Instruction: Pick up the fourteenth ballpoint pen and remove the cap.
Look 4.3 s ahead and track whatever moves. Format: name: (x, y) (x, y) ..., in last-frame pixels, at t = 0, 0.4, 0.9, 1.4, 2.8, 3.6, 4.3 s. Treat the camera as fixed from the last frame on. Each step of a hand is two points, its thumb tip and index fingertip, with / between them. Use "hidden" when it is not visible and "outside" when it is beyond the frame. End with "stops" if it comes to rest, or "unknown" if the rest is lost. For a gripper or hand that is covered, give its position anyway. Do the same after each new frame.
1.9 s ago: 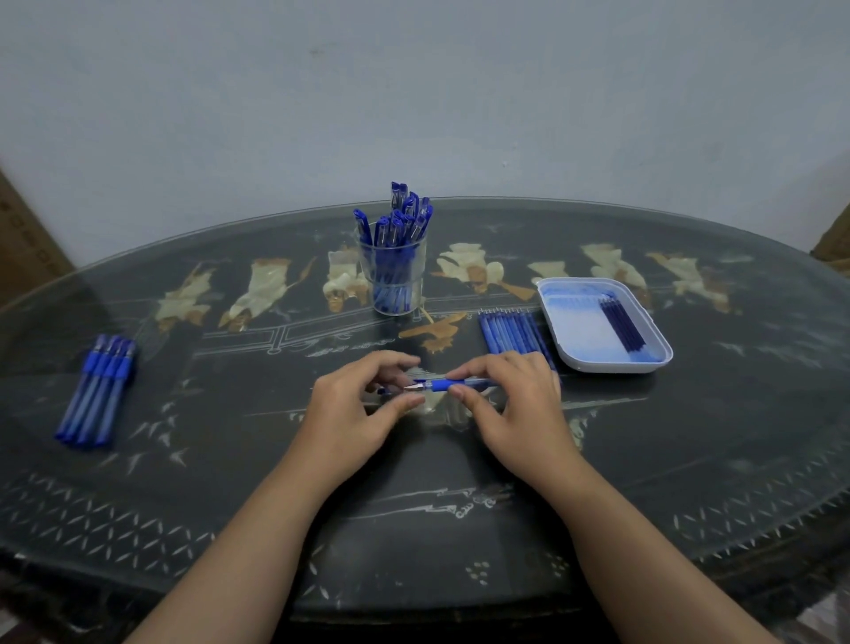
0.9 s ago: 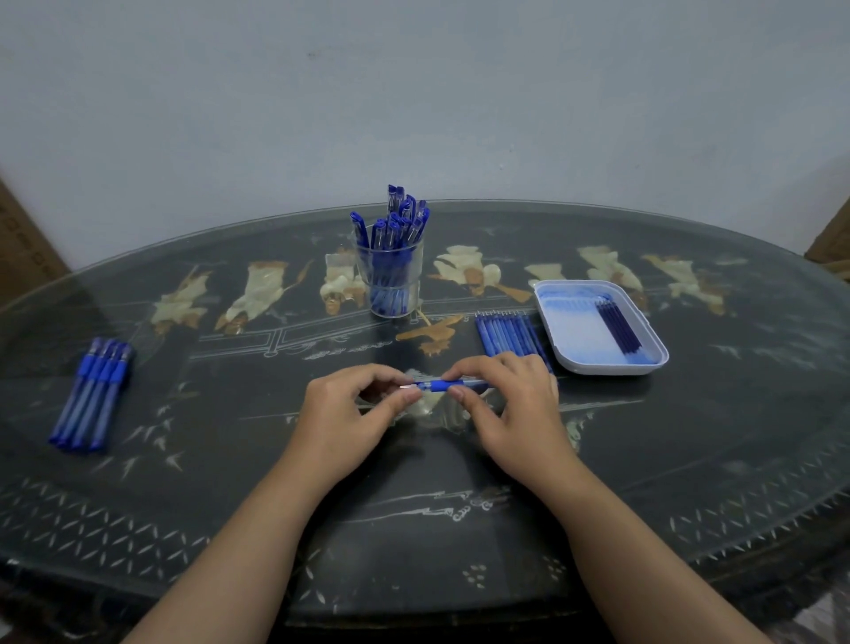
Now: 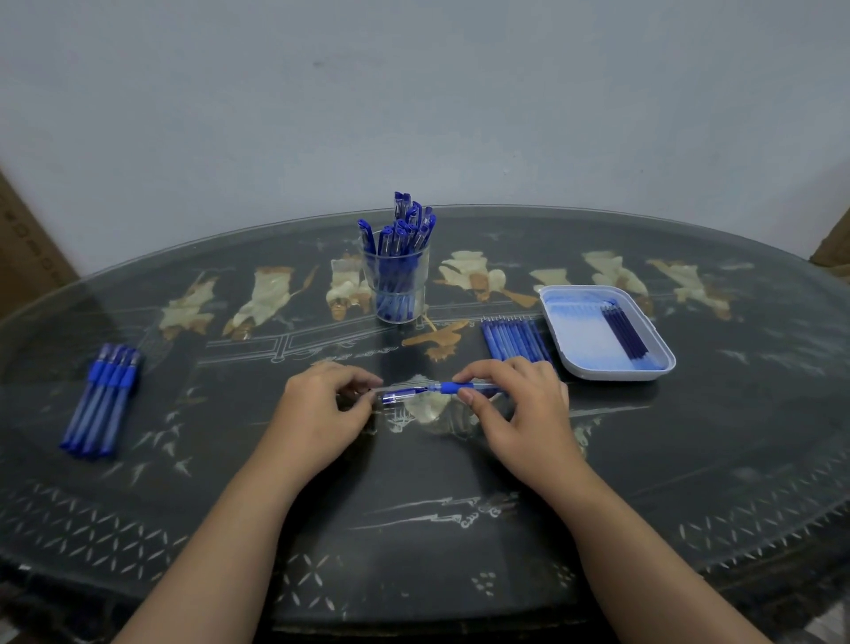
ballpoint pen with blue grip: (475, 388) (471, 388) (436, 384) (422, 398) (338, 354) (356, 348) (374, 357)
light blue ink cartridge: hidden hidden hidden (468, 350) (493, 363) (485, 360) (485, 360)
left hand: (369, 400)/(384, 388) (370, 399)/(383, 375) (445, 422)/(433, 385) (429, 423)/(428, 395) (350, 364)/(337, 344) (365, 361)/(353, 340) (384, 369)/(371, 344)
right hand: (457, 392)/(457, 376) (460, 390)/(450, 376) (436, 373)/(444, 362) (494, 336)/(495, 309) (478, 351)/(477, 332) (607, 336)/(592, 323) (627, 348)/(618, 326)

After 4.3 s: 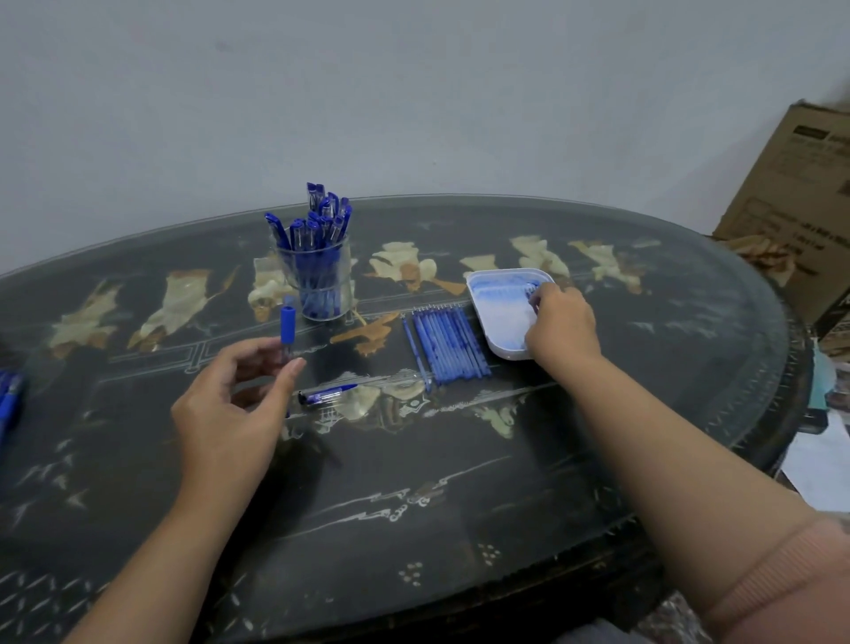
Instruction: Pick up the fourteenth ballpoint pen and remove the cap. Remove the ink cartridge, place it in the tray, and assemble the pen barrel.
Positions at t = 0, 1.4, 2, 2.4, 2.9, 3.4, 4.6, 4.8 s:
ballpoint pen with blue grip: (288, 359) (306, 374) (265, 357) (248, 352) (284, 361) (281, 365) (285, 367) (288, 366)
small metal pen tip: (295, 400) (295, 400) (295, 400) (291, 404) (308, 319) (310, 323) (314, 321) (307, 325)
dark blue ink cartridge: (535, 299) (400, 282) (267, 345) hidden hidden hidden hidden hidden
left hand: (300, 369)/(284, 344) (305, 387)/(307, 360) (265, 369)/(267, 347) (249, 364)/(247, 343) (276, 375)/(288, 351) (282, 376)/(293, 353) stops
right hand: (549, 327)/(540, 307) (385, 294)/(381, 271) (323, 355)/(311, 333) (295, 406)/(304, 396) (327, 315)/(312, 308) (305, 321)/(317, 318) (311, 329)/(318, 334) (312, 318)/(314, 309)

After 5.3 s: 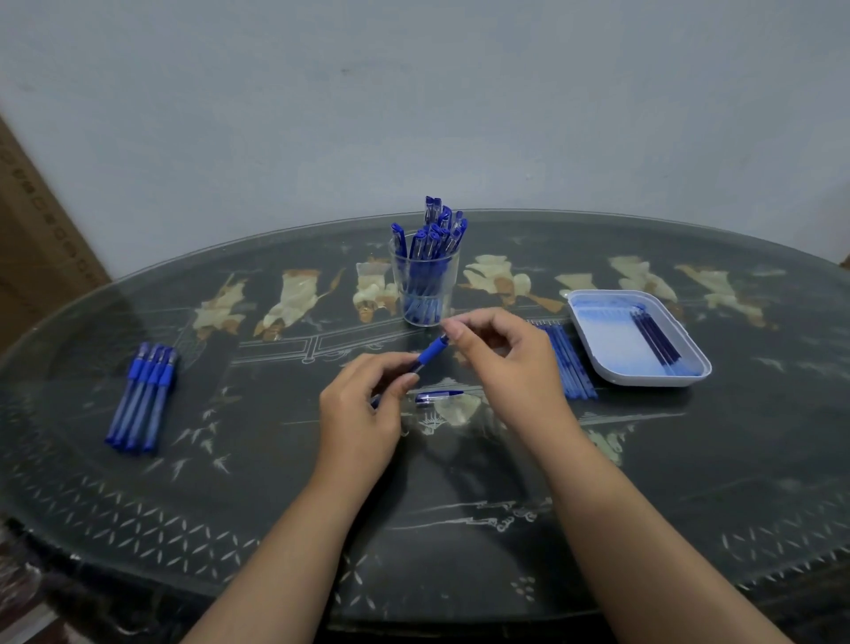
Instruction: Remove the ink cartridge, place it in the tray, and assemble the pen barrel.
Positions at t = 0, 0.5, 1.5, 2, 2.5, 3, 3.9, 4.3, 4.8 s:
ballpoint pen with blue grip: (414, 367) (398, 359) (429, 364) (421, 353) (464, 204) (429, 251) hidden hidden hidden
clear pen cap with blue clip: (438, 396) (438, 395) (463, 320) (452, 308) (489, 153) (434, 220) hidden hidden hidden
small metal pen tip: (449, 333) (422, 310) hidden hidden hidden hidden hidden hidden hidden
left hand: (408, 381)/(417, 361) (395, 372)/(401, 346) (416, 385)/(430, 348) (414, 375)/(417, 345) (336, 381)/(331, 371) (334, 381)/(330, 368) (153, 393)/(149, 378) (87, 436)/(93, 418) (83, 438)/(90, 415)
right hand: (445, 326)/(447, 327) (428, 397)/(426, 363) (447, 333)/(469, 319) (441, 320)/(456, 298) (495, 162)/(514, 136) (450, 223)/(458, 219) (379, 383)/(373, 374) (163, 405)/(178, 406) (168, 409)/(168, 424)

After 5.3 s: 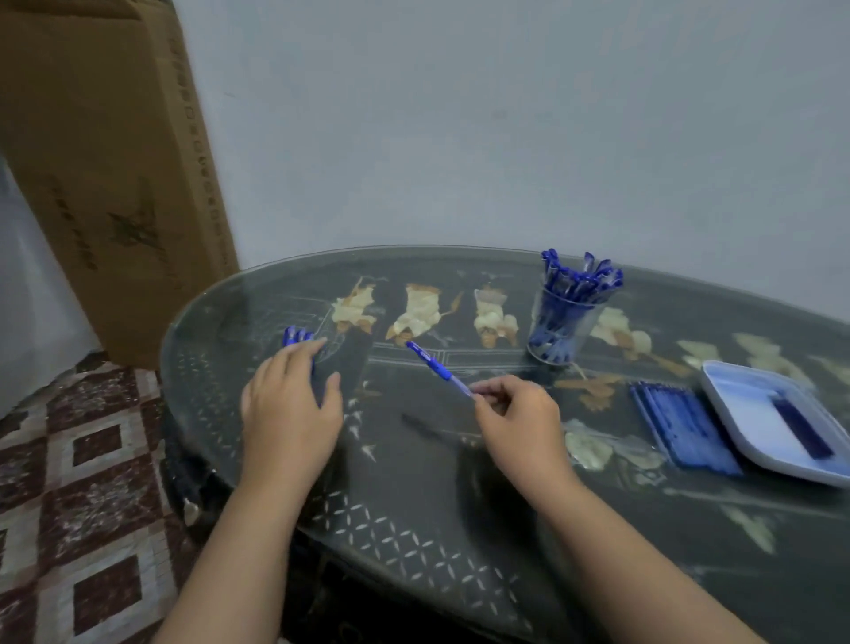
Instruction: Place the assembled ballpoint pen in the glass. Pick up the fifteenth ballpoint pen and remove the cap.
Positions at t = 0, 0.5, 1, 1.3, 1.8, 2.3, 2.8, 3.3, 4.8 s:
ballpoint pen with blue grip: (458, 384) (639, 430) (670, 438) (680, 435) (679, 429) (671, 435) (673, 431) (672, 432) (691, 423)
clear pen cap with blue clip: (420, 352) (581, 414) (624, 428) (612, 416) (602, 426) (622, 427) (649, 429) stops
small metal pen tip: hidden hidden hidden (627, 425) (625, 418) (621, 425) (618, 420) (620, 422) (561, 421)
left hand: (333, 382)/(323, 346) (569, 426)/(579, 412) (614, 445)/(622, 428) (583, 416)/(601, 424) (586, 432)/(590, 425) (622, 421)/(615, 427) (634, 434)/(622, 404) (619, 428)/(621, 421) (560, 424)/(565, 413)
right hand: (476, 403)/(466, 399) (656, 440)/(650, 433) (657, 435)/(643, 424) (664, 429)/(657, 425) (665, 430)/(655, 418) (654, 433)/(644, 422) (658, 430)/(648, 418) (658, 431)/(647, 420) (676, 421)/(666, 408)

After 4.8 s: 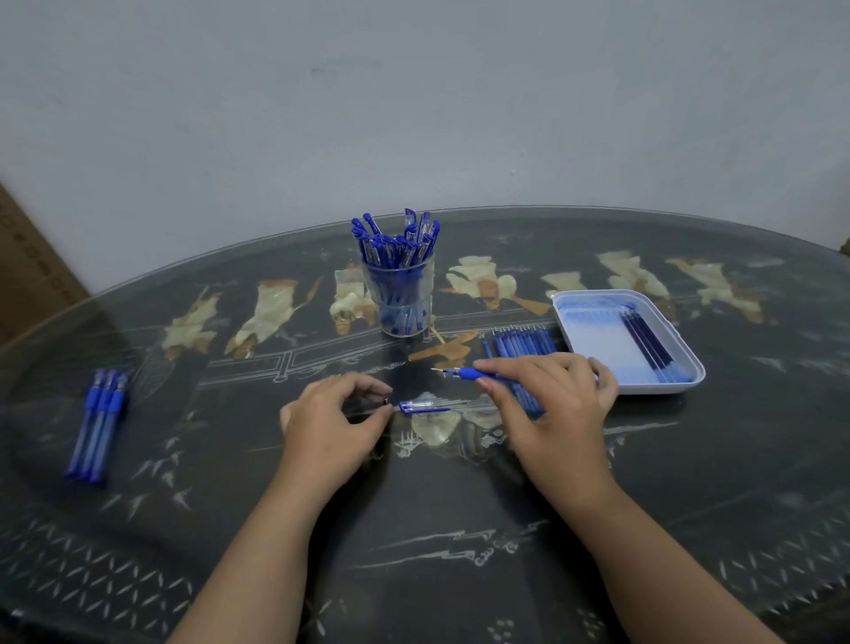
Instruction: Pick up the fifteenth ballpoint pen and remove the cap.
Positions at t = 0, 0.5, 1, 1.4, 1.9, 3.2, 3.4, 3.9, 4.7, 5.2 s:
ballpoint pen with blue grip: (498, 377) (472, 389) (451, 398) (453, 401) (409, 365) (411, 366) (426, 366) (454, 372) (468, 387) (469, 389)
light blue ink cartridge: hidden hidden (499, 344) (533, 321) (536, 278) (500, 363) hidden hidden hidden hidden
dark blue ink cartridge: hidden hidden hidden hidden hidden hidden hidden (634, 328) (568, 286) (570, 290)
left hand: (393, 407)/(390, 396) (468, 417)/(440, 392) (454, 424)/(446, 403) (454, 424)/(453, 400) (414, 392)/(408, 370) (416, 392)/(409, 369) (428, 392)/(424, 367) (460, 399)/(454, 377) (461, 413)/(467, 387) (460, 414)/(471, 387)
right hand: (484, 379)/(478, 367) (470, 362)/(479, 355) (515, 336)/(507, 328) (544, 321)/(562, 308) (536, 266)/(542, 233) (493, 343)/(486, 336) (579, 328)/(566, 324) (650, 363)/(637, 349) (538, 309)/(536, 280) (544, 312)/(540, 280)

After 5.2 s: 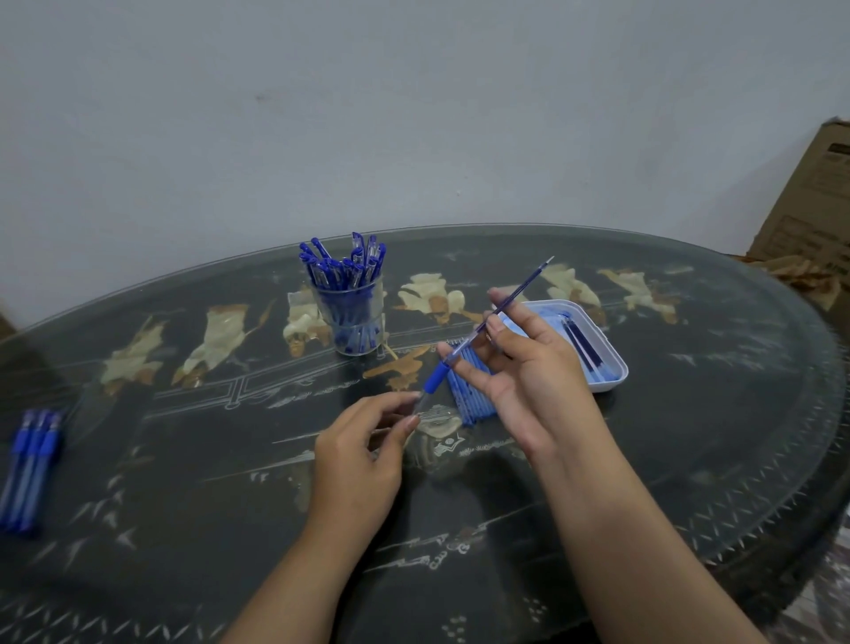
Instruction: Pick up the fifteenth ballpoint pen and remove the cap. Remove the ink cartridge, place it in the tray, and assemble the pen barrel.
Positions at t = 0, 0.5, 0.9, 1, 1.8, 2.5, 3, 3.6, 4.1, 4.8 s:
ballpoint pen with blue grip: (418, 401) (403, 395) (316, 404) (297, 408) (308, 411) (311, 406) (311, 403) (311, 404) (314, 404) (319, 397)
clear pen cap with blue clip: (376, 423) (376, 423) (376, 423) (376, 423) (376, 423) (376, 423) (376, 423) (376, 423) (376, 423) (380, 362)
small metal pen tip: hidden hidden (339, 424) (339, 424) (332, 348) (328, 357) (327, 353) (322, 358) (322, 358) (334, 347)
dark blue ink cartridge: (502, 304) (447, 311) (322, 390) hidden hidden hidden hidden hidden hidden hidden
left hand: (411, 426)/(419, 399) (397, 417)/(402, 394) (318, 421)/(320, 400) (298, 424)/(299, 405) (303, 426)/(311, 406) (308, 420)/(320, 401) (313, 409)/(322, 390) stops
right hand: (480, 325)/(476, 296) (435, 343)/(422, 327) (393, 386)/(376, 373) (380, 410)/(369, 394) (346, 349)/(333, 346) (333, 360)/(319, 351) (333, 358)/(328, 356) (327, 366)/(330, 355) (325, 363)/(330, 346) (382, 357)/(374, 332)

